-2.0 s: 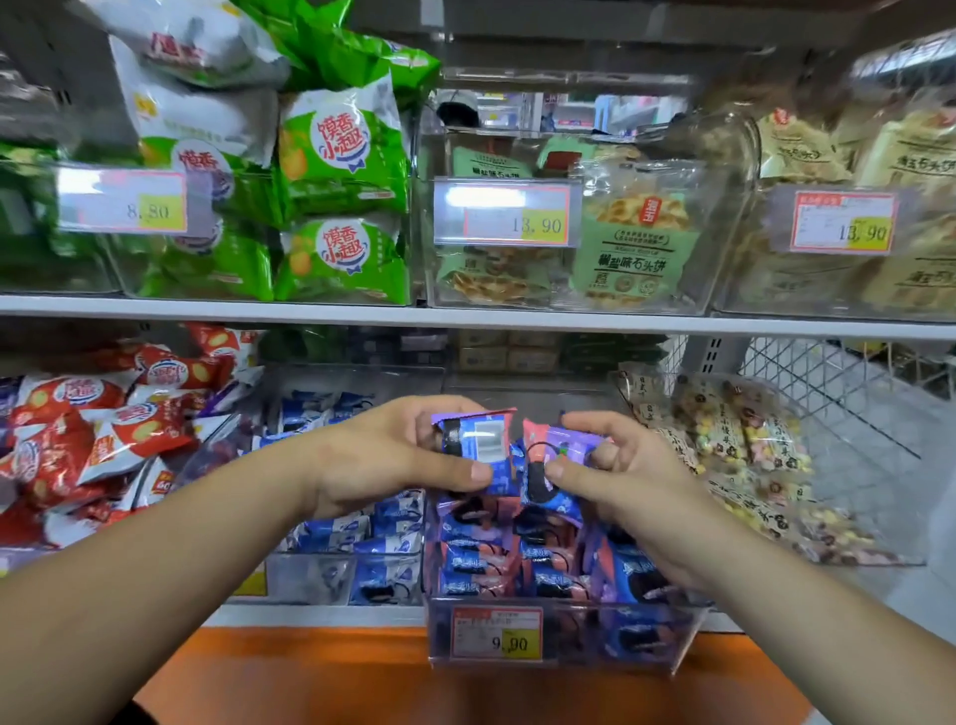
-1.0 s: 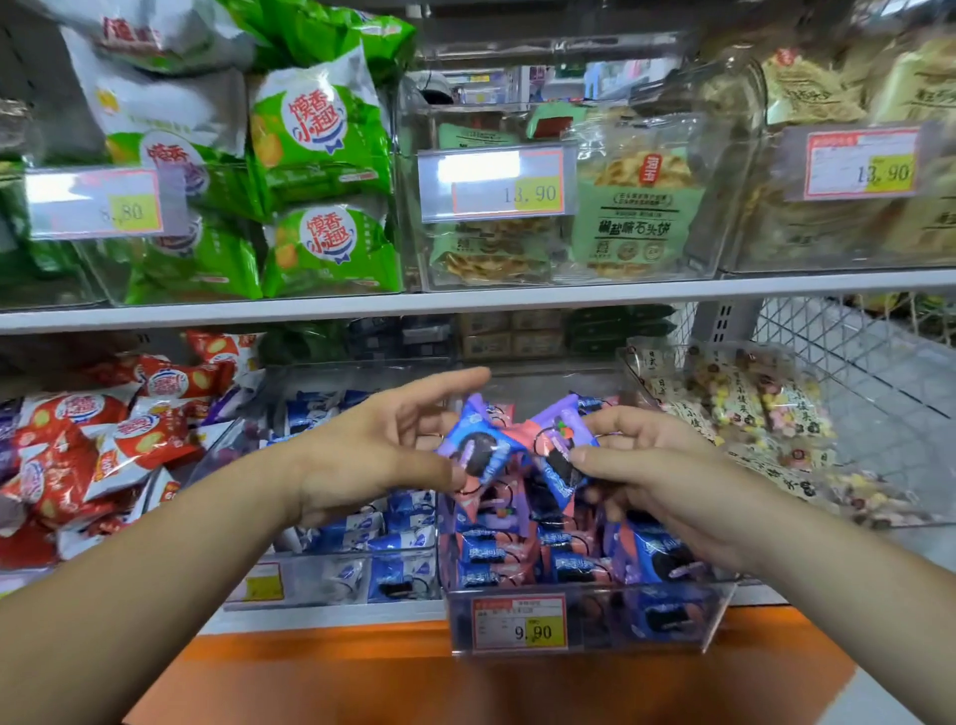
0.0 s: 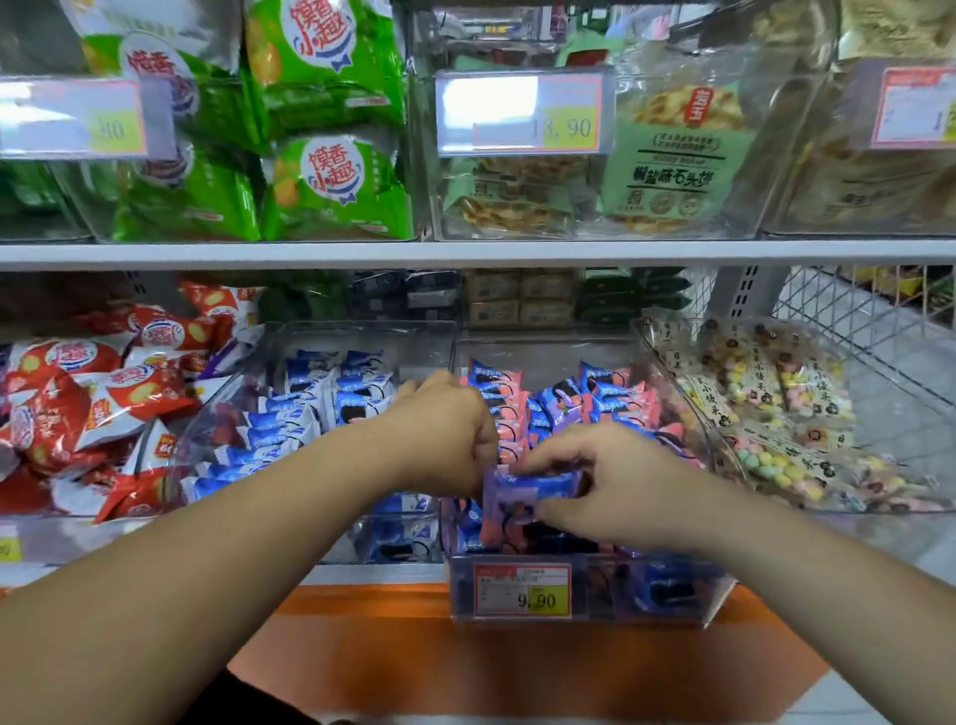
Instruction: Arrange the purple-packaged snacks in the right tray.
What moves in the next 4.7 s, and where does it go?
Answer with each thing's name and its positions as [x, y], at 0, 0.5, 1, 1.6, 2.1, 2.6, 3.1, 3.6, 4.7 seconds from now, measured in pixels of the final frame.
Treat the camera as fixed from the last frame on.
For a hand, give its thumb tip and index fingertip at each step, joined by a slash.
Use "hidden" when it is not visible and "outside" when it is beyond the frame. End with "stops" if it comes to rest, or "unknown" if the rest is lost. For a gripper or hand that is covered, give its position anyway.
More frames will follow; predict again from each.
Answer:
purple-blue cookie packet: [530, 490] [489, 526] [489, 526] [489, 526] [489, 526] [489, 526] [489, 526] [490, 520] [503, 531]
purple-blue cookie packet: hidden hidden [660, 461] [620, 399] [551, 422] [546, 424] [509, 463] [484, 440] [514, 478]
left hand: [489, 478]/[493, 466] [490, 505]/[472, 498] [630, 439]/[625, 429] [600, 404]/[600, 389] [544, 436]/[556, 399] [491, 366]/[511, 394] [495, 453]/[502, 439] [466, 427]/[465, 422] [482, 526]/[490, 516]
right hand: [538, 506]/[511, 476] [531, 489]/[534, 467] [672, 459]/[668, 445] [650, 397]/[632, 404] [565, 419]/[556, 403] [550, 429]/[610, 446] [542, 458]/[545, 455] [518, 539]/[529, 512] [525, 468]/[503, 455]

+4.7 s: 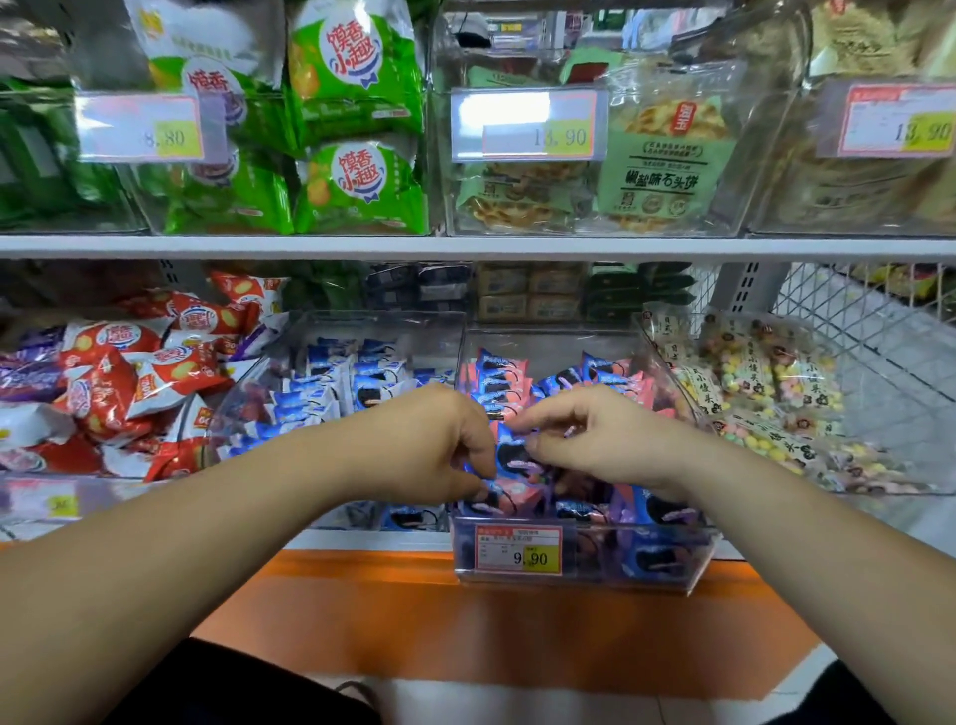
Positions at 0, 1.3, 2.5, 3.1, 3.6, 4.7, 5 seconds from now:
purple-blue cookie packet: hidden hidden [565, 383] [574, 404] [552, 430] [563, 434] [563, 434]
left hand: [485, 492]/[492, 484] [542, 418]/[517, 424] [566, 405]/[549, 352] [494, 474]/[477, 466] [494, 487]/[485, 470] [499, 377]/[505, 381] [502, 378]/[507, 383]
right hand: [525, 444]/[505, 432] [635, 428]/[617, 415] [592, 380]/[581, 376] [579, 406]/[591, 395] [549, 445]/[568, 427] [571, 386]/[540, 368] [548, 415]/[545, 392]

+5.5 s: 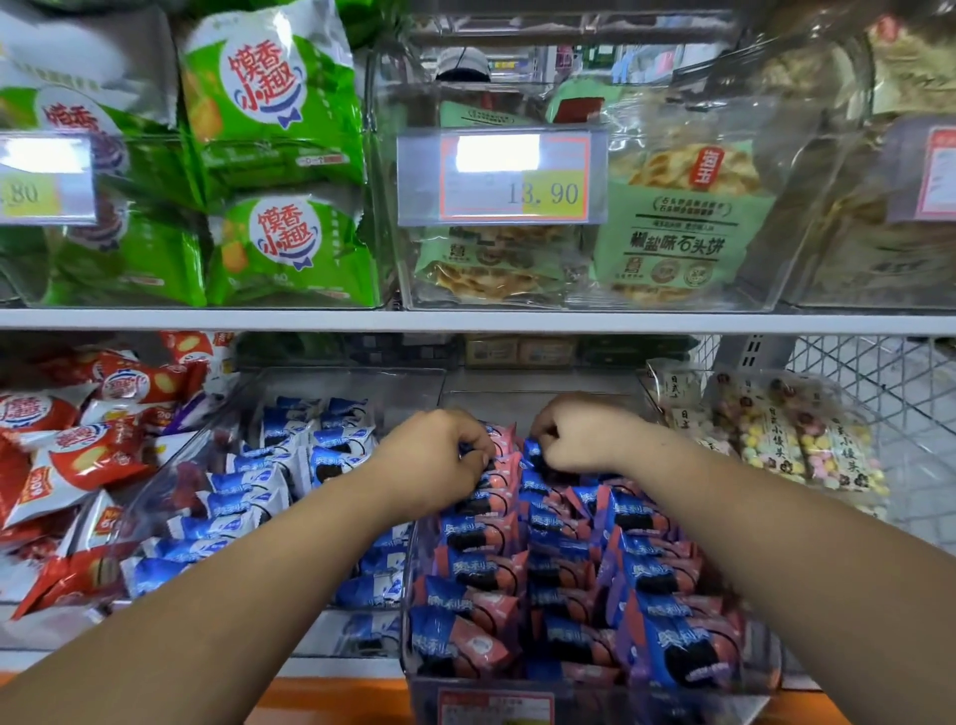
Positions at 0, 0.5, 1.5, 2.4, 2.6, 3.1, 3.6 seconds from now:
purple-blue cookie packet: [539, 456] [527, 440] [539, 457] hidden hidden hidden hidden
clear plastic tray of purple snacks: [572, 571] [572, 571] [572, 571] [563, 575] [568, 549] [567, 495] [555, 515]
left hand: [481, 452]/[489, 464] [482, 449]/[492, 461] [539, 558]/[544, 546] [602, 668]/[576, 637] [601, 622]/[578, 585] [584, 598]/[560, 582] [575, 621]/[548, 606]
right hand: [550, 450]/[553, 458] [531, 430]/[536, 423] [660, 506]/[603, 442] [662, 711]/[661, 649] [651, 633]/[660, 603] [667, 608]/[657, 574] [655, 654]/[633, 598]

